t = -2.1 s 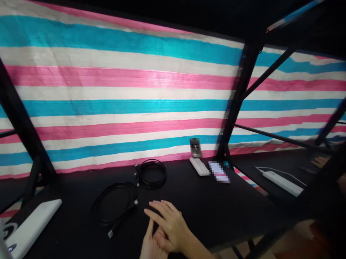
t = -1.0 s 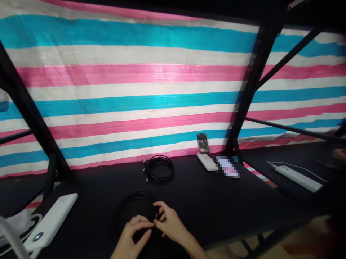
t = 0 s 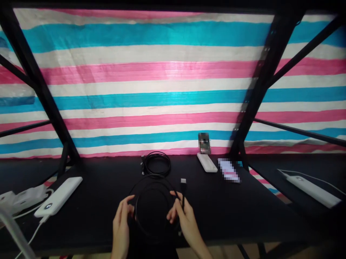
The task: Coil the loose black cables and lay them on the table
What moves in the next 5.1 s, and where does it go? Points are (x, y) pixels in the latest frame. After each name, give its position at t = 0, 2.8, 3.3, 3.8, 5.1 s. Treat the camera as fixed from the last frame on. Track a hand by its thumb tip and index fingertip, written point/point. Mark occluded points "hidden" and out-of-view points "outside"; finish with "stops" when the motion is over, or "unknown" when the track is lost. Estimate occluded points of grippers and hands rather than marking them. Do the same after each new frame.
black cable with silver plugs: (154, 209) (171, 223) (159, 197) (162, 195) (133, 194)
left hand: (129, 202)/(134, 196) (38, 189)/(45, 178) (87, 188)/(89, 180) (96, 188)/(101, 180) outside

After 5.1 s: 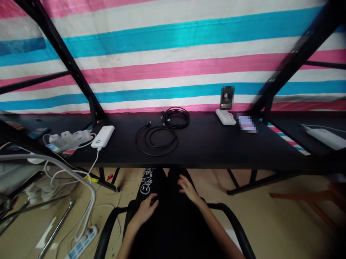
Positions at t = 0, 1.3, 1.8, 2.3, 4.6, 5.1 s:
black cable with silver plugs: (157, 140) (155, 140) (159, 139) (159, 144) hidden (189, 146)
left hand: (159, 199)/(160, 197) (142, 141)/(135, 137) unknown
right hand: (179, 184)/(177, 176) (175, 137)/(175, 133) (180, 140)/(177, 133) (182, 138)/(181, 134) unknown

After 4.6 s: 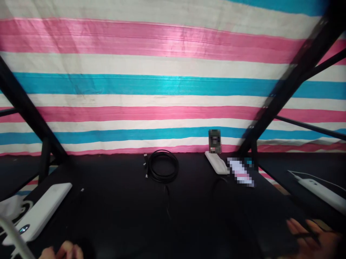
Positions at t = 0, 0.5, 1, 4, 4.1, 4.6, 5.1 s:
black cable with silver plugs: hidden (176, 218) (172, 231) (160, 211) (159, 202) (146, 175) (163, 159)

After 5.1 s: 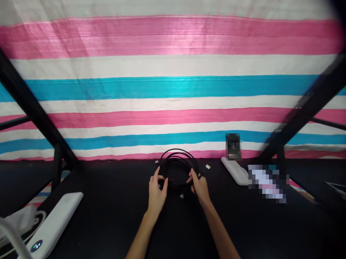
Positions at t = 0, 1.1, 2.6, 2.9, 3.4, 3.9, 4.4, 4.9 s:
black cable with silver plugs: (178, 168) (181, 166) (175, 173) (175, 173) (175, 174) (176, 173) (170, 177) (136, 175)
tightly coiled black cable: (178, 172) (178, 172) (178, 172) (178, 172) (178, 172) (176, 176) (169, 179) (134, 178)
left hand: (166, 179)/(159, 167) (178, 186)/(175, 190) (151, 183)/(151, 179) (152, 183)/(152, 180) (152, 183)/(153, 180) (175, 191)/(175, 180) (185, 201)/(180, 184) (147, 188)/(145, 184)
right hand: (190, 169)/(188, 176) (196, 168)/(192, 168) (202, 172)/(197, 179) (200, 173)/(197, 180) (200, 174)/(197, 181) (194, 173)/(192, 182) (184, 178)/(186, 180) (172, 186)/(168, 184)

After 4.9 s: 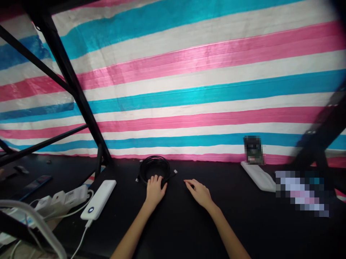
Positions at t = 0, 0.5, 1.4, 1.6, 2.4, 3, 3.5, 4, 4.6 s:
black cable with silver plugs: (155, 171) (138, 170) (137, 171) (137, 171) (137, 170) (137, 171) (126, 155) (158, 165) (174, 192)
tightly coiled black cable: (154, 173) (136, 173) stops
left hand: (165, 183)/(163, 180) (147, 180)/(146, 177) (140, 178)/(140, 177) (143, 180)/(142, 178) (142, 180)/(142, 179) (140, 177)/(140, 177) (133, 164)/(133, 162) (165, 185)/(171, 181) (179, 214)/(181, 204)

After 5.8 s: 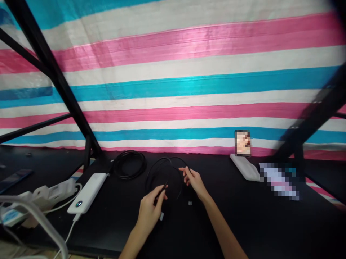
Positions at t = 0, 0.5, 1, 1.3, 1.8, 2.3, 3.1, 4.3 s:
black cable with silver plugs: (168, 180) (173, 179) (177, 183) (176, 184) (171, 178) (182, 183) (175, 186) (166, 197)
left hand: (163, 193)/(168, 186) (150, 197)/(151, 197) (159, 194)/(155, 183) (158, 193)/(157, 194) (123, 191)/(126, 190) (117, 193)/(120, 194) (115, 196)/(120, 199) (132, 200)/(136, 198)
right hand: (185, 167)/(179, 170) (199, 163)/(192, 164) (192, 164)/(187, 164) (186, 168)/(183, 166) (201, 163)/(194, 163) unknown

